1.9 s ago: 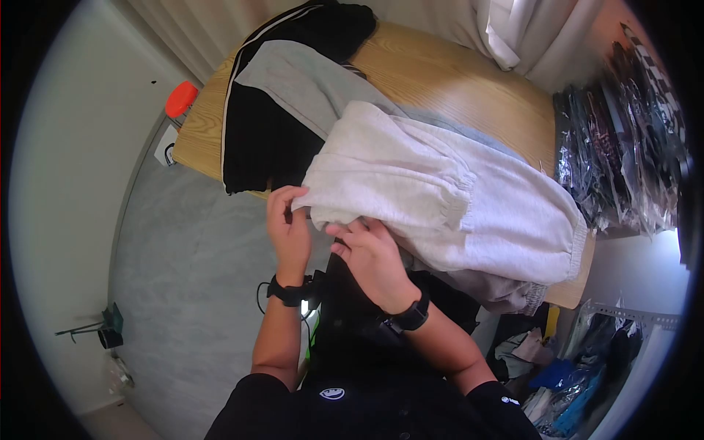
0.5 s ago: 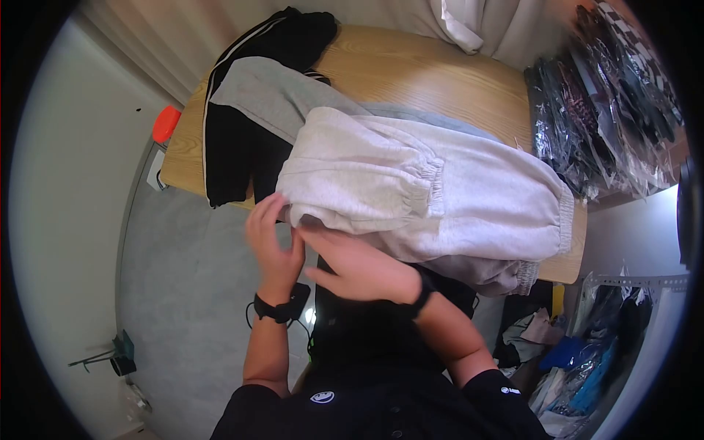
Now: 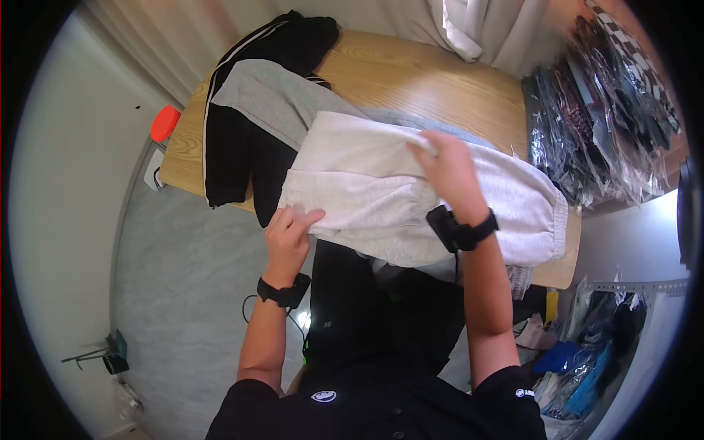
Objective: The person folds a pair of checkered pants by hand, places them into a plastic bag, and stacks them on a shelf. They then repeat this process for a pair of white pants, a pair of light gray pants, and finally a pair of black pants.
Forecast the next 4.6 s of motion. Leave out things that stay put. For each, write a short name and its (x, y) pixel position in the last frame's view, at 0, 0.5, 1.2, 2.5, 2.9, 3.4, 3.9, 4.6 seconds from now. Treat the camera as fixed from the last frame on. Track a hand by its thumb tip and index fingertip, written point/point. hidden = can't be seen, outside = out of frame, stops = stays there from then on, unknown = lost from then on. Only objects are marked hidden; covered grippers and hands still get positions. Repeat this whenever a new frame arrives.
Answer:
white sweatpants: (412, 196) (432, 203) (444, 202) (354, 183) (360, 181) (353, 178) stops
left hand: (303, 224)/(319, 213) (358, 236)/(367, 208) (419, 220)/(418, 186) (293, 193)/(250, 168) (352, 189)/(360, 152) (390, 191)/(387, 166) (383, 188)/(376, 160) (443, 354)/(484, 239)
right hand: (415, 149)/(421, 136) (531, 251)/(549, 239) (566, 269)/(557, 245) (368, 235)/(382, 188) (477, 272)/(493, 240) (646, 350)/(652, 350) (640, 371)/(642, 371) (460, 326)/(464, 314)

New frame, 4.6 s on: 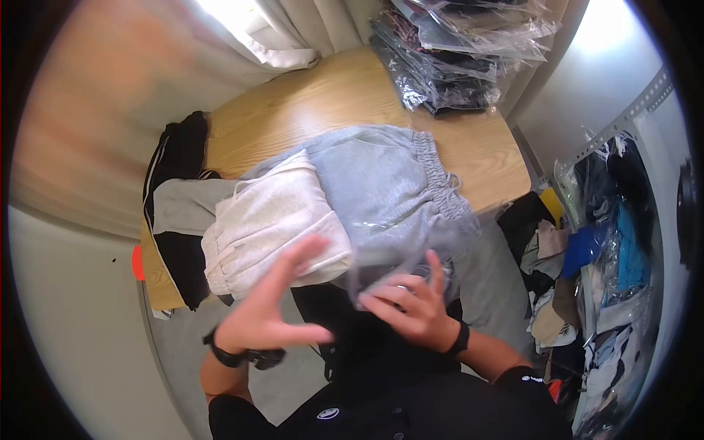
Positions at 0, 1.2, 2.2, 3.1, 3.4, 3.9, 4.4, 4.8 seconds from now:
white sweatpants: (275, 225) (275, 225) (293, 224) (372, 242) (377, 253) (389, 268) (356, 312) (366, 250)
clear plastic bag: (407, 255) (293, 129) (293, 129) (293, 129) (293, 129) (299, 135) (314, 155) (323, 166)
left hand: (328, 345)/(314, 235) (227, 200)/(231, 193) (246, 208)/(260, 216) (373, 341)/(391, 312) (352, 359)/(368, 355) (263, 183)/(263, 171) (293, 196)/(284, 197) (325, 236)/(341, 214)
right hand: (380, 307)/(367, 297) (306, 305)/(298, 283) (321, 257)/(316, 230) (363, 293)/(354, 257) (374, 281)/(374, 251) (395, 313)/(395, 255) (398, 343)/(373, 314) (378, 300)/(368, 268)

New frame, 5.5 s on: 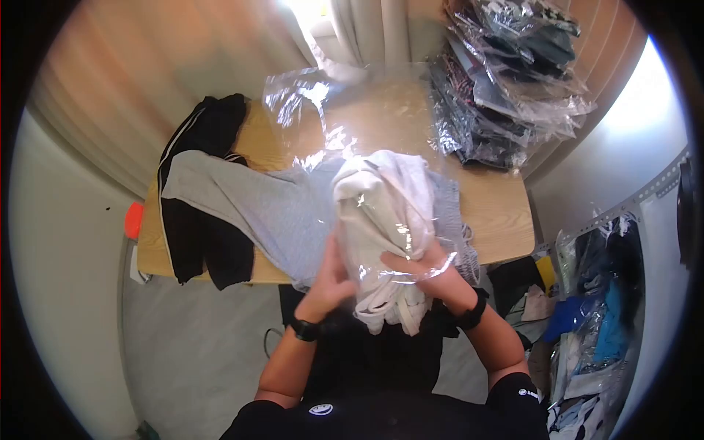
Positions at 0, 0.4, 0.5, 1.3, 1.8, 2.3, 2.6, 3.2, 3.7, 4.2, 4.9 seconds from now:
white sweatpants: (385, 225) (375, 230) (376, 231) (358, 181) (355, 178) (358, 197) (407, 206) outside outside hidden hidden
light gray sweatpants: (297, 214) (297, 214) (297, 214) (297, 214) (297, 214) (297, 214) (297, 214) (297, 214) (297, 214) (297, 214) (328, 229)
clear plastic bag: (357, 154) (356, 185) (356, 189) (349, 191) (343, 193) (355, 204) (401, 209) outside outside hidden hidden
left hand: (359, 286)/(339, 219) (306, 252)/(338, 235) (305, 253)/(338, 239) (306, 246)/(328, 228) (300, 252)/(326, 232) (343, 310)/(353, 271) (342, 280)/(343, 275) (329, 247)/(329, 239) (329, 246)/(329, 240) (331, 246)/(331, 241) (350, 276)/(343, 251)
right hand: (384, 258)/(386, 224) (422, 262)/(426, 234) (426, 285)/(434, 251) (375, 217)/(364, 213) (380, 310)/(352, 303) (389, 216)/(372, 217) (449, 191)/(427, 181) outside outside outside (445, 290)/(462, 268)

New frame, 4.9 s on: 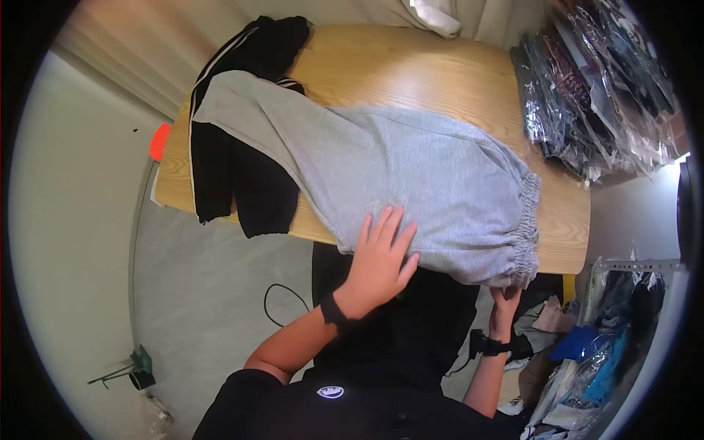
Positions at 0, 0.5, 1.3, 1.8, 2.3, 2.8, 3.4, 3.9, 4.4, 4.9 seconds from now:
light gray sweatpants: (380, 181) (396, 188) (423, 213) (426, 245) (418, 182) (411, 179) (424, 192) (441, 195) (432, 193) (422, 191)
left hand: (414, 255)/(413, 225) (452, 337)/(450, 295) (353, 292)/(366, 286) (180, 263)/(167, 268) (239, 128)/(211, 113) (216, 111)/(210, 105) (209, 122)/(206, 116) (217, 129)/(212, 126) (223, 160)/(229, 160) (223, 158)/(227, 151)
right hand: (494, 287)/(515, 267) (488, 325)/(477, 281) (581, 296)/(583, 269) (617, 300)/(610, 283) (585, 256)/(600, 248) (580, 245)/(587, 233) (607, 233)/(608, 234) (620, 223)/(616, 222) (602, 250)/(599, 243) (578, 235)/(577, 226)

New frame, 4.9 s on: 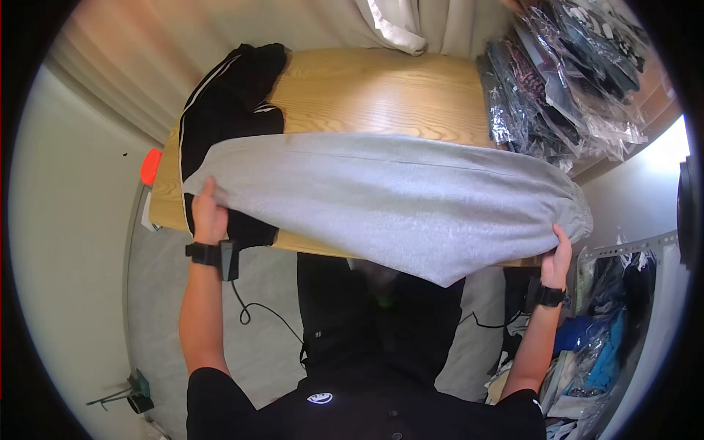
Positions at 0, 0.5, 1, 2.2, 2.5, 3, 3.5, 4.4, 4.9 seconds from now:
light gray sweatpants: (396, 201) (390, 208) (428, 212) (431, 213) (415, 206) (424, 213) (425, 213) (429, 212) (430, 209)
left hand: (211, 179)/(215, 173) (178, 164)/(186, 150) (390, 241)/(395, 220) (392, 220)/(386, 212) (189, 174)/(195, 172) (400, 225)/(402, 218) (406, 231)/(410, 222) (409, 238)/(414, 229) (308, 234)/(306, 213)
right hand: (552, 226)/(552, 218) (557, 242)/(554, 226) (557, 242)/(554, 226) (559, 242)/(554, 226) (558, 243)/(556, 226) (559, 241)/(555, 225) (559, 243)/(554, 226) (553, 243)/(554, 227) (534, 230)/(555, 213)

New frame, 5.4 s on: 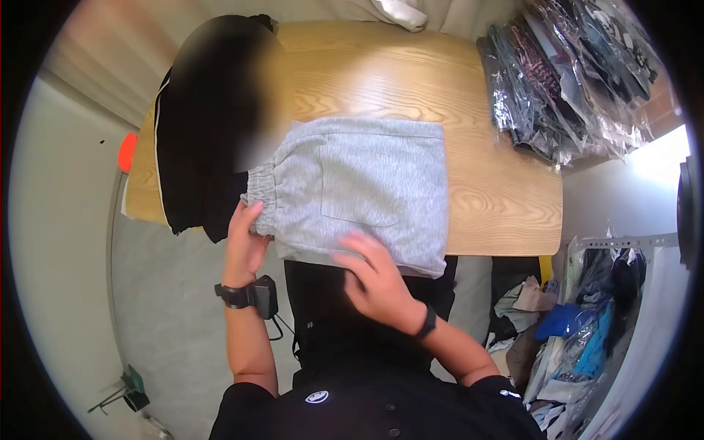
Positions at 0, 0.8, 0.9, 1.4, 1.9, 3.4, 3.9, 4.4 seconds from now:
light gray sweatpants: (357, 192) (373, 140) (382, 142) (382, 142) (382, 142) (370, 159) (428, 228) (399, 251)
clear plastic bag: hidden hidden hidden (668, 303) (604, 293) (306, 84) (306, 84) (318, 91)
left hand: (251, 200)/(267, 186) (316, 228)/(318, 200) (348, 271)/(357, 247) (301, 198)/(304, 190) (413, 262)/(410, 225) (294, 165)/(312, 163) (424, 330)/(444, 267) (278, 149)/(283, 126)
right hand: (347, 272)/(336, 244) (526, 222)/(531, 209) (589, 251)/(597, 240) (646, 320)/(649, 319) (517, 337)/(520, 335) (412, 199)/(420, 172) (412, 295)/(418, 248) (404, 324)/(408, 286)

